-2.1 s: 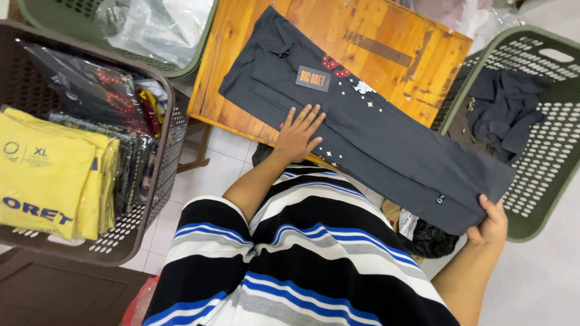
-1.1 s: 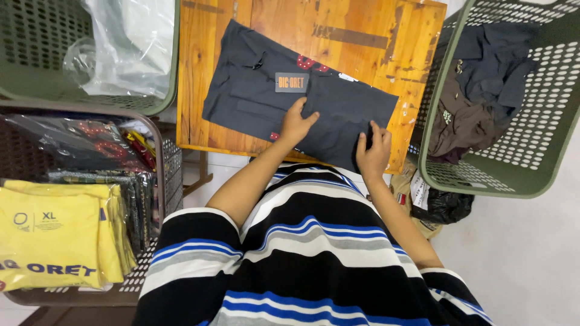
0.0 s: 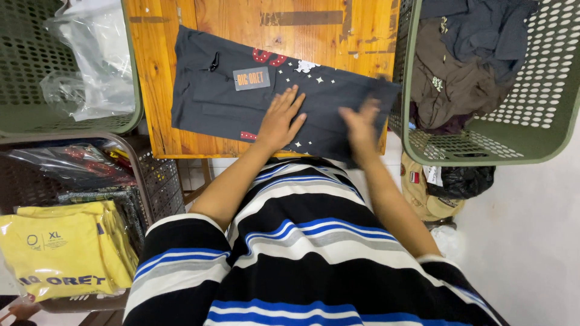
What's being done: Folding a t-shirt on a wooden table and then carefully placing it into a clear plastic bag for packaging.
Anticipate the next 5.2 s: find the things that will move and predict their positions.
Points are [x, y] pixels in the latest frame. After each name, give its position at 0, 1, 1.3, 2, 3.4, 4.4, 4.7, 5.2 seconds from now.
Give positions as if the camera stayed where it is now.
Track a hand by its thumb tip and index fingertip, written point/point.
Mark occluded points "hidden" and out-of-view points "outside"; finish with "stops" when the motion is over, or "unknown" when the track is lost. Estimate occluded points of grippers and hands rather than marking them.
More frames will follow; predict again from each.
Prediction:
dark gray printed t-shirt: [285, 98] [282, 97] [281, 98] [279, 95] [283, 98] [246, 93] stops
left hand: [304, 114]/[304, 93] [329, 94]/[324, 79] [330, 113]/[311, 80] [321, 125]/[318, 94] [322, 146]/[328, 120] [226, 89]/[221, 66] [216, 87]/[211, 74] [215, 127]/[194, 90]
right hand: [342, 114]/[366, 98] [354, 140]/[379, 121] [354, 135]/[379, 117] [356, 132]/[380, 115] [374, 127]/[381, 117] [257, 124]/[261, 97] stops

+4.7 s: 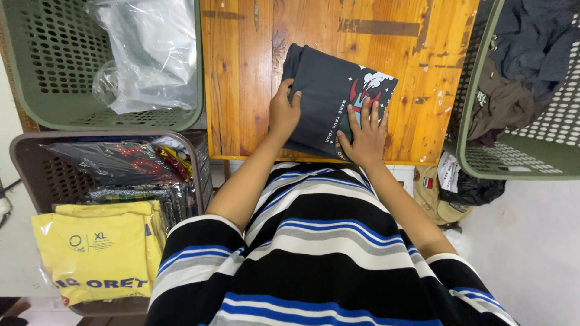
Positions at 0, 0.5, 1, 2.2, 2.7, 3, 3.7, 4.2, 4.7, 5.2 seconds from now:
dark gray printed t-shirt: [333, 101] [332, 103] [332, 101] [357, 110] [361, 104] [363, 104] [361, 103] [366, 102] [357, 141] [418, 158]
left hand: [298, 93]/[293, 80] [296, 134]/[276, 94] [325, 134]/[327, 110] [357, 113]/[347, 91] [304, 126]/[296, 115] [336, 151]/[319, 146] [323, 154]/[315, 150] [329, 148]/[329, 136] [339, 128]/[331, 103] [386, 200]/[386, 176]
right hand: [337, 132]/[348, 106] [339, 134]/[348, 106] [335, 157]/[332, 132] [380, 124]/[395, 96] [388, 121]/[401, 88] [348, 170]/[339, 142] [345, 164]/[341, 159] [359, 152]/[349, 139] [429, 173]/[417, 157] [517, 155]/[500, 145]

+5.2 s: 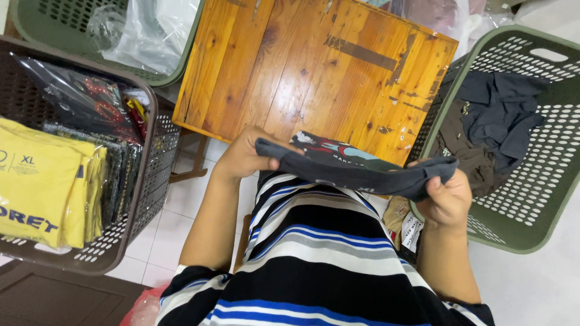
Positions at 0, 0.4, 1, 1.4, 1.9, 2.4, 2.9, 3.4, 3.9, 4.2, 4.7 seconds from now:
dark gray printed t-shirt: [353, 168] [327, 111] [324, 117] [325, 117] [326, 114] [333, 104] stops
clear plastic bag: hidden hidden hidden hidden hidden hidden hidden [155, 42] [142, 37] [143, 28] outside
left hand: [287, 168]/[299, 150] [290, 76]/[267, 58] [298, 131]/[291, 107] [290, 83]/[289, 63] [277, 142]/[272, 118] [150, 75]/[147, 66] [145, 67]/[150, 56] [127, 51]/[131, 45] [126, 48]/[130, 31] [127, 46]/[130, 27] [136, 49]/[137, 38]
right hand: [431, 176]/[421, 165] [386, 94]/[405, 82] [320, 151]/[328, 124] [297, 162]/[290, 140] [300, 148]/[303, 123] [191, 93]/[186, 69] [165, 75]/[180, 72] [165, 72]/[171, 59] [155, 67]/[162, 58] [161, 72]/[168, 64] [145, 29]/[145, 25]

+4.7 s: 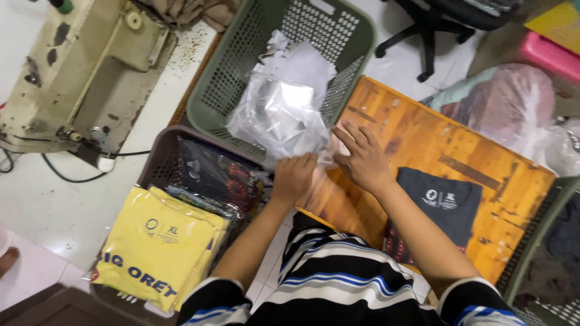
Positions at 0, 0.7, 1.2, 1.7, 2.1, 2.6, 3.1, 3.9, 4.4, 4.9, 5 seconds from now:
dark gray printed t-shirt: [435, 213] [435, 213] [436, 222] [438, 231] [451, 253] [444, 262] [436, 254] [436, 241] [435, 238] stops
clear plastic bag: [283, 122] [397, 197] [388, 198] [401, 180] [402, 161] [401, 156] [402, 165] [401, 164] [398, 176] [395, 179] [393, 177]
left hand: [312, 167]/[314, 160] [406, 262]/[397, 245] [395, 236]/[393, 230] [403, 221]/[393, 211] [400, 200]/[408, 190] [407, 205]/[410, 200] [414, 214]/[417, 206] [399, 220]/[406, 208] [379, 228]/[370, 224] [376, 233]/[377, 233] [377, 232]/[377, 232]
right hand: [335, 162]/[335, 159] [432, 255]/[428, 251] [442, 246]/[486, 236] [444, 272]/[449, 250] [465, 285]/[469, 257] [430, 260]/[432, 237] [428, 249]/[432, 225] [434, 231]/[449, 210] [400, 259]/[405, 247] [402, 251]/[400, 244] [396, 249]/[395, 240]

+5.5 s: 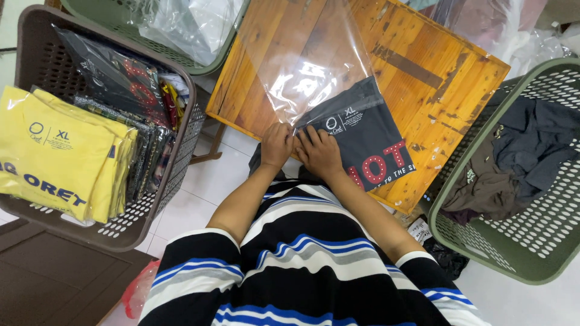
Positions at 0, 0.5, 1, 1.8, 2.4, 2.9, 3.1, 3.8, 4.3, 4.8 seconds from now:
dark gray printed t-shirt: [356, 134] [356, 132] [353, 136] [353, 136] [369, 146] [360, 119] [337, 116] [332, 125] [355, 83] [360, 77]
clear plastic bag: [306, 62] [305, 60] [305, 61] [330, 76] [372, 110] [376, 90] [354, 88] [337, 113] [358, 74] [359, 75]
left hand: [291, 132]/[290, 130] [292, 131]/[291, 132] [293, 132]/[292, 135] [309, 156]/[312, 158] [321, 157]/[319, 150] [316, 103]/[317, 99] [288, 102]/[289, 96] [279, 135]/[277, 129] [306, 80]/[302, 79] [306, 82]/[305, 81]
right hand: [298, 147]/[300, 130] [295, 143]/[298, 124] [337, 133]/[338, 131] [397, 116]/[397, 115] [416, 165]/[416, 165] [386, 158]/[386, 155] [369, 160]/[368, 157] [362, 178]/[362, 175] [385, 125]/[384, 127] [390, 127]/[388, 131]

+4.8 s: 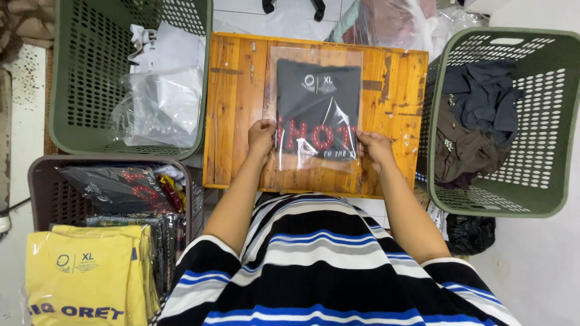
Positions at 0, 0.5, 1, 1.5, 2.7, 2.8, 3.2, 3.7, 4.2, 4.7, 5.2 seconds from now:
dark gray printed t-shirt: [317, 110] [317, 108] [333, 132] [337, 131] [331, 142] [331, 142] [331, 142] [331, 142] [333, 148] [330, 148] [325, 154]
clear plastic bag: [316, 109] [317, 116] [335, 135] [339, 135] [341, 145] [341, 145] [341, 145] [341, 145] [345, 151] [340, 151] [337, 155]
left hand: [277, 131]/[276, 130] [275, 146]/[268, 136] [317, 162]/[312, 153] [312, 158]/[312, 137] [330, 127]/[328, 102] [330, 128]/[327, 101] [313, 155]/[312, 133] [312, 157]/[306, 133] [301, 149]/[291, 129] [308, 142]/[301, 134] [311, 152]/[310, 143]
right hand: [358, 138]/[358, 142] [360, 148]/[359, 145] [317, 157]/[328, 132] [320, 170]/[329, 143] [343, 134]/[353, 113] [342, 132]/[353, 112] [334, 167]/[348, 145] [332, 171]/[347, 149] [366, 179]/[377, 161] [383, 190]/[403, 180] [382, 161]/[402, 152]

